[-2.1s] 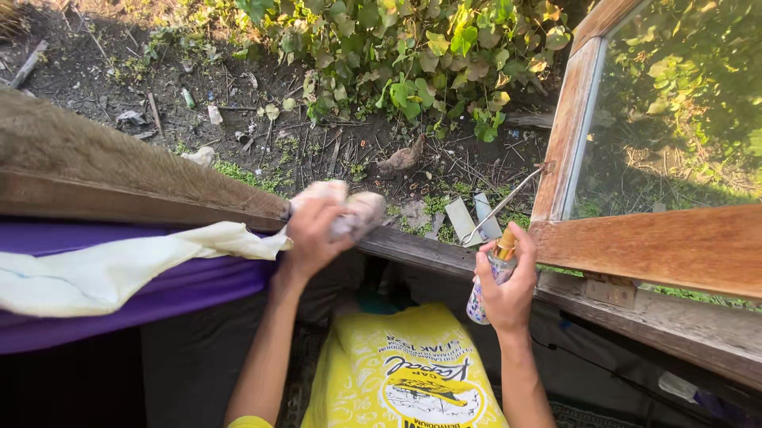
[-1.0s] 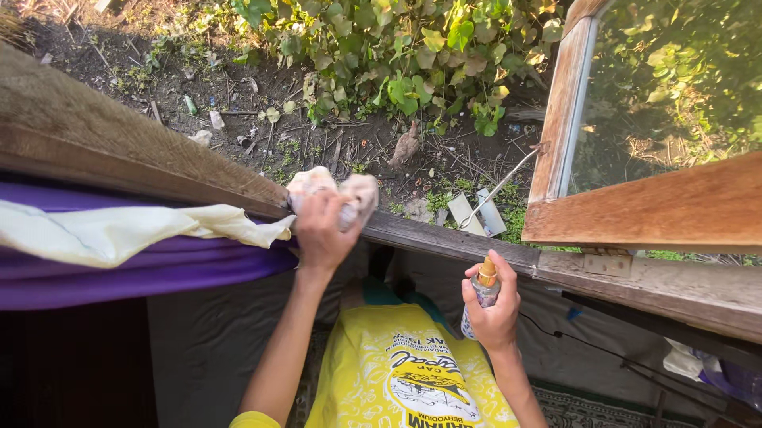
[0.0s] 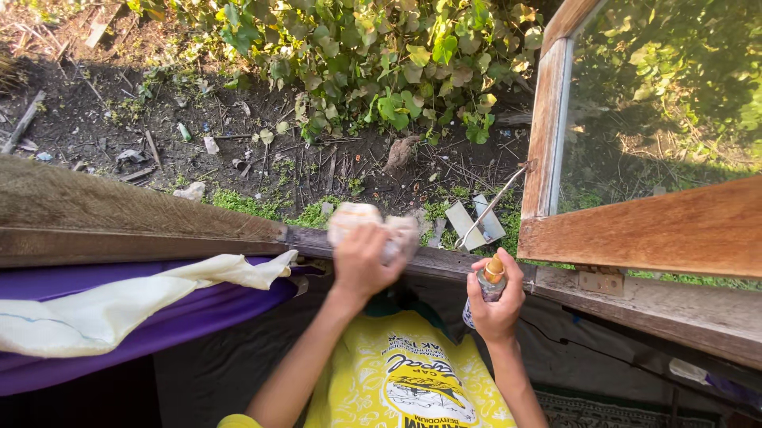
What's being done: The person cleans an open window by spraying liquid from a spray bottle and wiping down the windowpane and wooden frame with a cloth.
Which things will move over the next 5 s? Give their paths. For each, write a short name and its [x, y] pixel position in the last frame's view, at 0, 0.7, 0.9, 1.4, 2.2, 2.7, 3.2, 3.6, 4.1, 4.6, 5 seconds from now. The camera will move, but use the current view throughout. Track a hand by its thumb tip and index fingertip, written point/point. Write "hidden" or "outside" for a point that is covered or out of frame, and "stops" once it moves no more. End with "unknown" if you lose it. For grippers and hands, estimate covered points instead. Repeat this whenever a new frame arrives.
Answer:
pale checkered cloth: [371, 228] [330, 217] [355, 215] [310, 235] [236, 293] [258, 263] [102, 194] [231, 208] [244, 211] [226, 219] [263, 184]
small spray bottle with gold cap: [487, 289] [507, 296] [497, 289] [464, 277] [291, 208] [277, 207] [316, 184] [330, 178] [336, 175] [333, 181] [342, 181]
left hand: [406, 246]/[392, 239] [353, 232]/[342, 223] [394, 223]/[376, 222] [304, 259]/[272, 240] [234, 307]/[190, 289] [267, 278]/[236, 264] [160, 208]/[135, 192] [261, 217]/[248, 204] [258, 226]/[253, 215] [241, 234]/[233, 235] [297, 224]/[293, 219]
right hand: [472, 274]/[501, 250] [494, 280]/[524, 256] [482, 276]/[512, 250] [456, 261]/[489, 218] [271, 215]/[256, 173] [247, 194]/[257, 135] [289, 170]/[303, 109] [305, 169]/[317, 108] [316, 182]/[310, 126] [316, 193]/[304, 143] [323, 193]/[317, 143]

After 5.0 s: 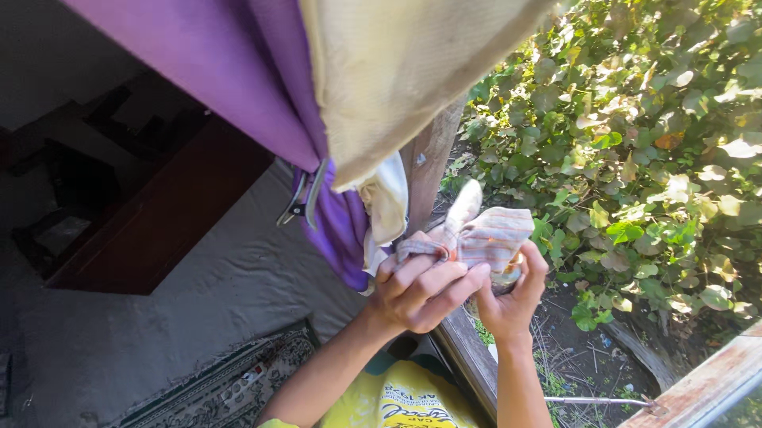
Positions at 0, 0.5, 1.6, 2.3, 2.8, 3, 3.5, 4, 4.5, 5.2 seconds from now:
pale checkered cloth: [476, 235] [413, 247] [436, 171] [423, 179] [423, 172] [422, 191] [416, 247] [421, 264] [463, 275] [425, 236]
small spray bottle with gold cap: [505, 276] [494, 274] [503, 271] [500, 265] [497, 268] [498, 267] [500, 265] [516, 324] [506, 404] [452, 296]
left hand: [463, 276]/[478, 275] [416, 265]/[420, 252] [420, 194]/[423, 186] [411, 194]/[413, 186] [410, 188]/[417, 169] [413, 205]/[420, 184] [411, 257]/[415, 243] [433, 301]/[440, 295] [461, 312]/[477, 307] [410, 256]/[413, 258]
right hand: [478, 267]/[520, 241] [476, 267]/[516, 238] [497, 255]/[559, 240] [484, 252]/[535, 230] [482, 255]/[534, 231] [479, 256]/[528, 232] [486, 252]/[536, 224] [515, 303]/[564, 291] [512, 384]/[563, 389] [439, 288]/[469, 241]

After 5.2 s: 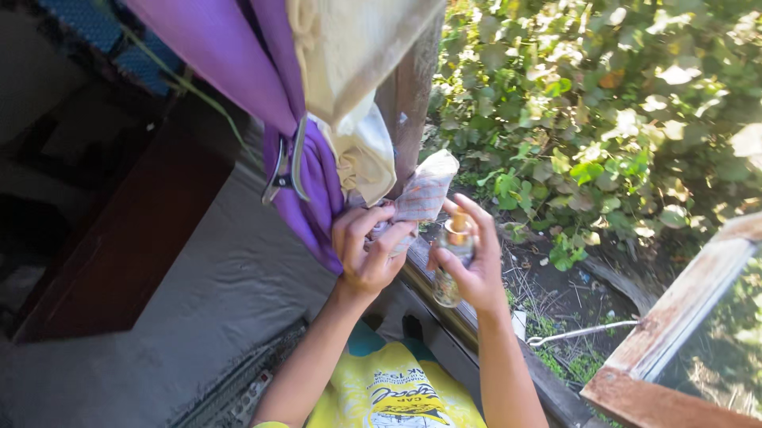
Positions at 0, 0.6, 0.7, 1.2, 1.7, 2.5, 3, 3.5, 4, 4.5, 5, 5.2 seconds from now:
pale checkered cloth: [417, 199] [397, 231] [398, 225] [399, 220] [387, 212] [387, 234] [423, 254] [464, 333] [457, 348] [454, 346] [527, 427] [519, 415]
small spray bottle with gold cap: [454, 256] [424, 278] [426, 266] [425, 261] [420, 254] [416, 272] [482, 307] [489, 427] outside outside outside outside
left hand: [404, 223]/[409, 224] [393, 251]/[393, 240] [393, 243]/[392, 236] [397, 243]/[392, 234] [390, 230]/[379, 227] [382, 250]/[383, 245] [424, 283]/[431, 269] [458, 371]/[472, 361] [438, 380]/[460, 372] [437, 377]/[459, 367] outside outside
right hand: [440, 250]/[461, 197] [404, 265]/[401, 229] [405, 257]/[401, 218] [404, 256]/[399, 209] [390, 256]/[379, 204] [392, 265]/[383, 234] [467, 295]/[489, 258] [479, 420]/[512, 403] [460, 424]/[494, 421] outside outside outside

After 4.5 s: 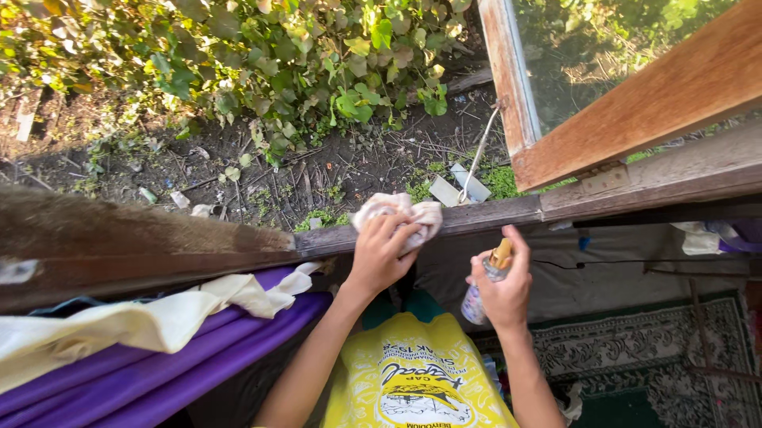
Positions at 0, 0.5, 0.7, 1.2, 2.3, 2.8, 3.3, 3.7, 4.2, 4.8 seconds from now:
pale checkered cloth: [399, 218] [494, 206] [482, 206] [474, 204] outside outside [733, 256] [576, 237] [463, 50] outside
small spray bottle with gold cap: [487, 283] [525, 303] [550, 304] [629, 299] [594, 348] [591, 337] [595, 337] [620, 339] [659, 134] [589, 55]
left hand: [414, 248]/[414, 226] [502, 257]/[523, 235] [492, 251]/[491, 233] [471, 251]/[475, 235] [751, 270]/outside outside [710, 291]/[761, 272] [555, 258]/[579, 238] [439, 57]/[440, 39] [456, 8]/outside
right hand: [472, 260]/[497, 232] [523, 281]/[550, 250] [554, 281]/[596, 257] [613, 269]/[688, 276] [578, 326]/[647, 334] [576, 315]/[646, 322] [575, 317]/[644, 324] [595, 315]/[678, 329] [619, 118]/[732, 72] [562, 56]/outside

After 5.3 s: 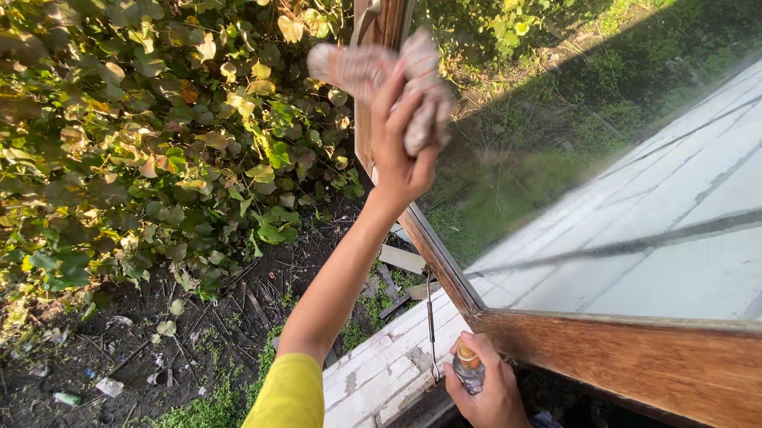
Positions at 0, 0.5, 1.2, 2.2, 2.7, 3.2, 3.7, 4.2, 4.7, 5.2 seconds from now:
pale checkered cloth: [395, 86] [421, 187] [440, 240] [514, 231] [396, 164] [497, 257] [465, 112] [476, 177] [519, 152] [442, 189]
small spray bottle with gold cap: [468, 367] [477, 366] [463, 352] [464, 353] [467, 355] [476, 356] [468, 358] [475, 353] [465, 356] [473, 353]
left hand: [428, 130]/[417, 91] [445, 220]/[453, 209] [456, 270]/[468, 265] [538, 262]/[551, 284] [419, 194]/[407, 162] [507, 306]/[520, 309] [494, 189]/[502, 159] [508, 226]/[519, 186] [546, 238]/[559, 213] [481, 219]/[476, 198]

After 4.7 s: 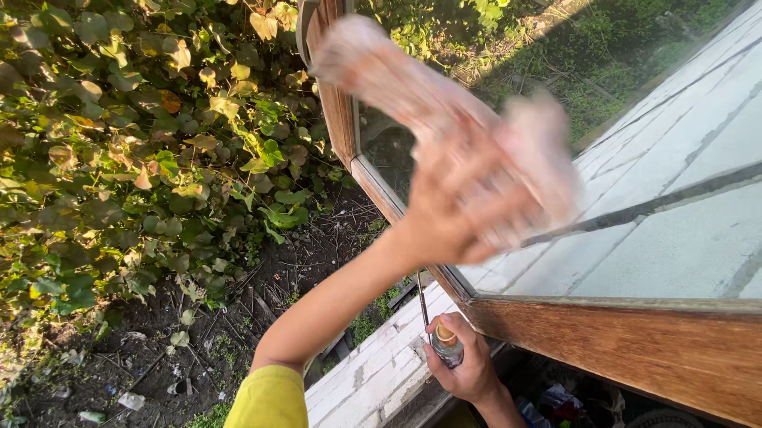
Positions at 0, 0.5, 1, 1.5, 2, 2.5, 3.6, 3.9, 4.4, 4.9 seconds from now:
pale checkered cloth: [470, 137] [409, 180] [392, 194] [329, 235] [350, 105] [437, 242] [436, 231] [359, 133] [423, 247] [431, 204]
small spray bottle with gold cap: [446, 345] [455, 341] [459, 316] [448, 262] [445, 340] [429, 345] [423, 349] [425, 350] [437, 348] [454, 364]
left hand: [508, 221]/[513, 196] [450, 207]/[443, 186] [419, 239]/[415, 217] [344, 255]/[329, 232] [391, 147]/[373, 111] [458, 250]/[487, 282] [455, 223]/[480, 268] [406, 173]/[386, 137] [443, 262]/[461, 270] [465, 264]/[471, 244]
right hand: [427, 347]/[446, 314] [433, 343]/[455, 312] [437, 301]/[465, 290] [423, 249]/[460, 227] [425, 339]/[444, 297] [413, 355]/[423, 309] [411, 361]/[416, 317] [413, 361]/[417, 318] [417, 359]/[429, 310] [448, 378]/[449, 330]

